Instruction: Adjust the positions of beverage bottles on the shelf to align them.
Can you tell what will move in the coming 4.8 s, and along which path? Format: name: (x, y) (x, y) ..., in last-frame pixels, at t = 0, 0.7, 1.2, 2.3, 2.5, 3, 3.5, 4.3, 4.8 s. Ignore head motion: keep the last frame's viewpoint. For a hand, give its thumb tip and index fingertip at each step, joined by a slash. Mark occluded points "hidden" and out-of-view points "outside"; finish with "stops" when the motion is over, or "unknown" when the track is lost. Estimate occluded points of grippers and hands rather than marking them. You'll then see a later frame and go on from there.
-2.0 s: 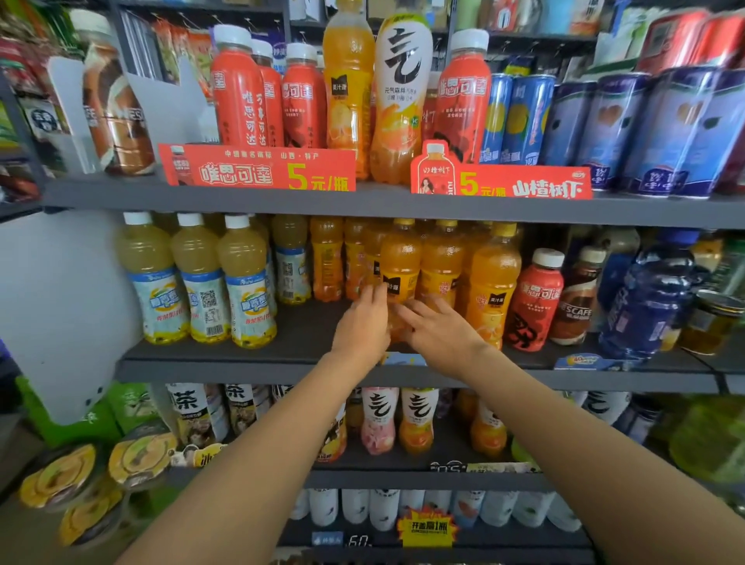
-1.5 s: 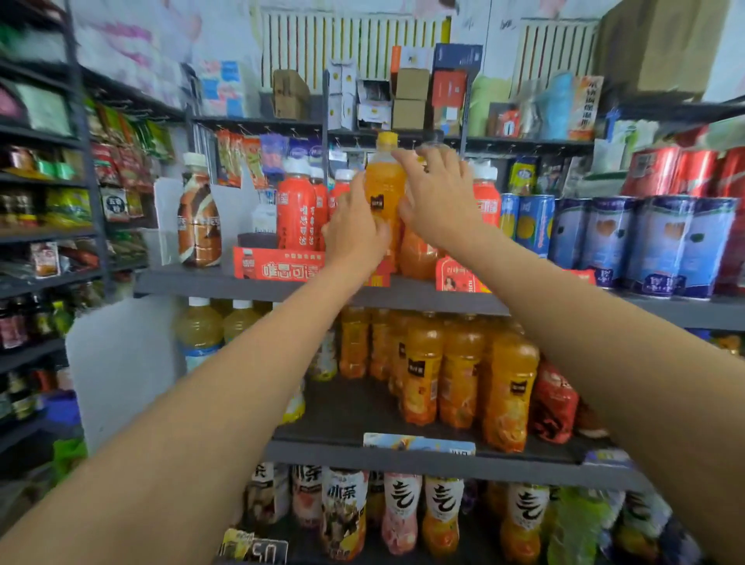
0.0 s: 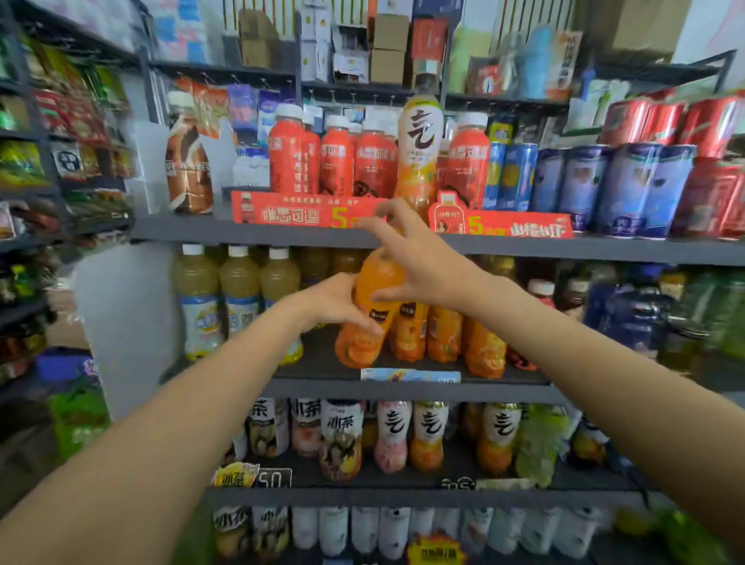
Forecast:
orange soda bottle with white label and black cap: (419, 146) (419, 146) (425, 152) (488, 131) (506, 341) (508, 454) (482, 438) (469, 432) (468, 431)
left hand: (387, 330)/(386, 305) (392, 321)/(369, 302) (433, 180)/(432, 189) (518, 192)/(465, 142) (533, 398)/(507, 345) (497, 481)/(472, 450) (447, 474)/(435, 441) (442, 474)/(431, 446) (465, 442)/(461, 427)
right hand: (368, 300)/(357, 227) (424, 237)/(415, 237) (396, 108)/(429, 35) (429, 87)/(474, 43) (455, 323)/(486, 256) (489, 459)/(509, 419) (468, 443)/(486, 411) (472, 451)/(481, 439) (469, 459)/(464, 458)

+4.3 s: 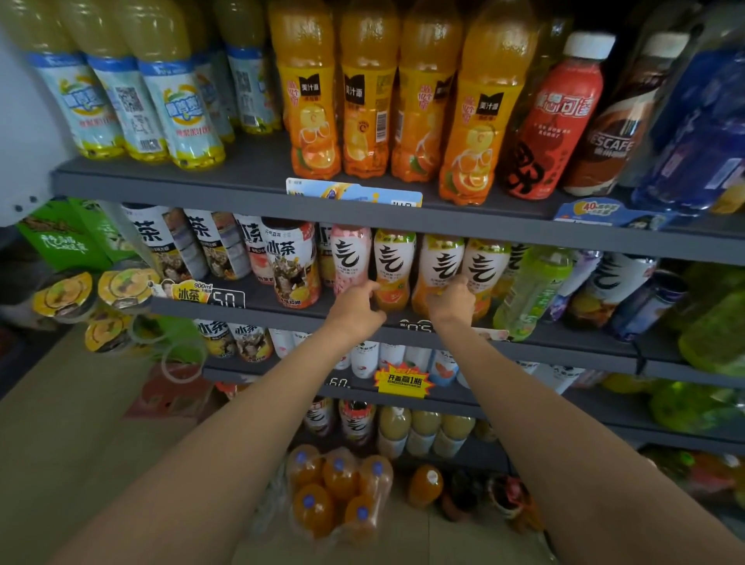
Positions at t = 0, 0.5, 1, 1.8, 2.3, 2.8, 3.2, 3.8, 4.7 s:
red drink bottle with white cap: (555, 119) (555, 119) (555, 119) (550, 120) (552, 116) outside outside outside outside
left hand: (380, 312)/(379, 283) (408, 279)/(412, 263) (421, 168)/(416, 112) (513, 98)/(542, 33) (526, 150)/(531, 66) outside outside outside outside
right hand: (435, 294)/(452, 284) (415, 300)/(411, 298) (477, 140)/(511, 126) (543, 106)/(612, 13) (537, 112)/(590, 25) unknown

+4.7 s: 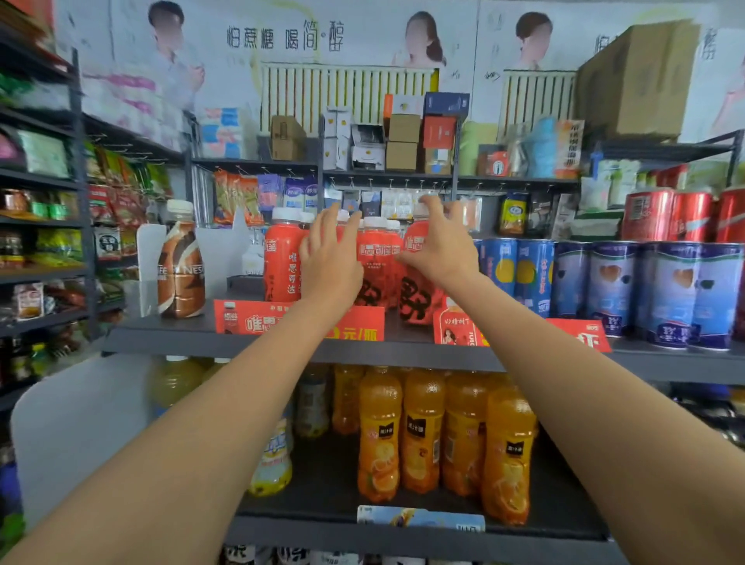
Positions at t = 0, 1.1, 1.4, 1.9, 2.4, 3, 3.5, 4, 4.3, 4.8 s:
red drink bottle with white cap: (420, 266) (383, 266) stops
brown Nescafe coffee bottle: (642, 447) (642, 447) (642, 447) (642, 447) (610, 437) (643, 391) (223, 225) (214, 248) (222, 261) (229, 257)
left hand: (350, 253)/(352, 204) (353, 266)/(363, 230) (427, 330)/(442, 303) (560, 465)/(568, 421) (607, 495)/(595, 433) (634, 404)/(612, 377) (179, 241)/(189, 218) (172, 270)/(163, 209) (182, 296)/(184, 226) (222, 272)/(226, 242)
right hand: (394, 252)/(420, 203) (400, 254)/(403, 209) (502, 278)/(489, 252) (674, 452)/(671, 425) (593, 457)/(633, 434) (609, 413)/(640, 388) (190, 248)/(232, 214) (185, 257)/(229, 227) (196, 269)/(238, 234) (277, 267)/(281, 243)

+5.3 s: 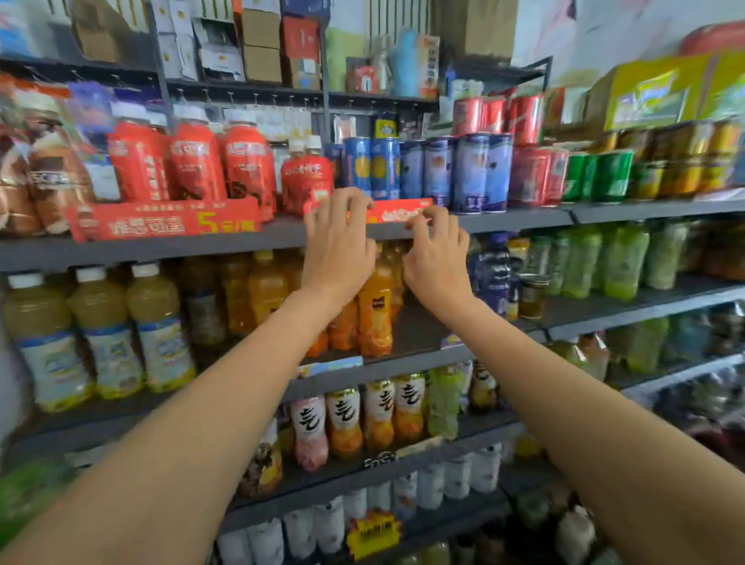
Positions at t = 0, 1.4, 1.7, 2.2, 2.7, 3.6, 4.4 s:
blue drink bottle with blue cap: (494, 275) (537, 280) (670, 276) outside outside outside outside
left hand: (363, 241)/(366, 213) (531, 306)/(509, 279) (657, 292)/(623, 267) outside outside outside outside
right hand: (417, 256)/(414, 241) (518, 290)/(531, 266) (653, 272)/(660, 246) outside outside outside outside

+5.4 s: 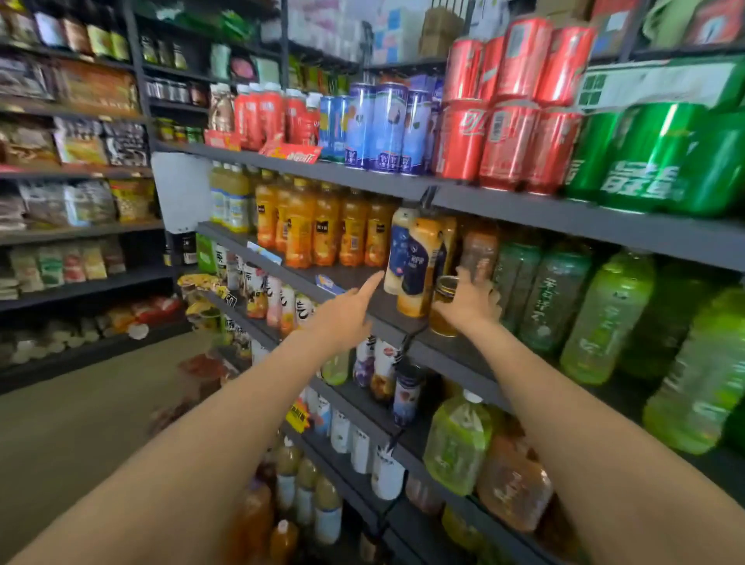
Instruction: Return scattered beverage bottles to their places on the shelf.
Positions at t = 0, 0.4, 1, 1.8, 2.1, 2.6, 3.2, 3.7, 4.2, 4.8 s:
gold energy drink can: (447, 306) (451, 311) (513, 211) outside outside outside outside stops
left hand: (368, 315)/(381, 263) (396, 304)/(412, 258) (489, 245)/(489, 198) outside outside outside (650, 146)/(668, 96) (548, 182)/(550, 142) (567, 202)/(576, 158) (524, 542)/(553, 480)
right hand: (435, 300)/(460, 268) (430, 292)/(461, 273) (442, 177)/(517, 146) outside outside outside outside (623, 187)/(646, 91) (612, 205)/(614, 147) outside/(608, 527)

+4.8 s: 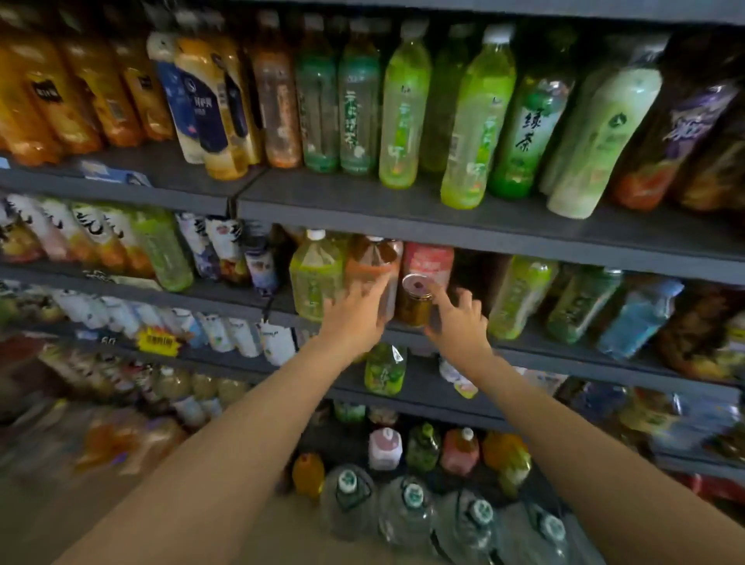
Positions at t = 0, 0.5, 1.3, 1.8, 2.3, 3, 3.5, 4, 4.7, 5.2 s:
gold energy drink can: (417, 301) (416, 292) outside outside outside outside outside outside outside outside
left hand: (378, 315)/(388, 263) (384, 321)/(394, 276) (431, 26)/outside outside outside outside outside outside (455, 119)/(466, 94) (451, 219)/(462, 166)
right hand: (426, 325)/(429, 279) (400, 301)/(425, 278) outside outside outside unknown

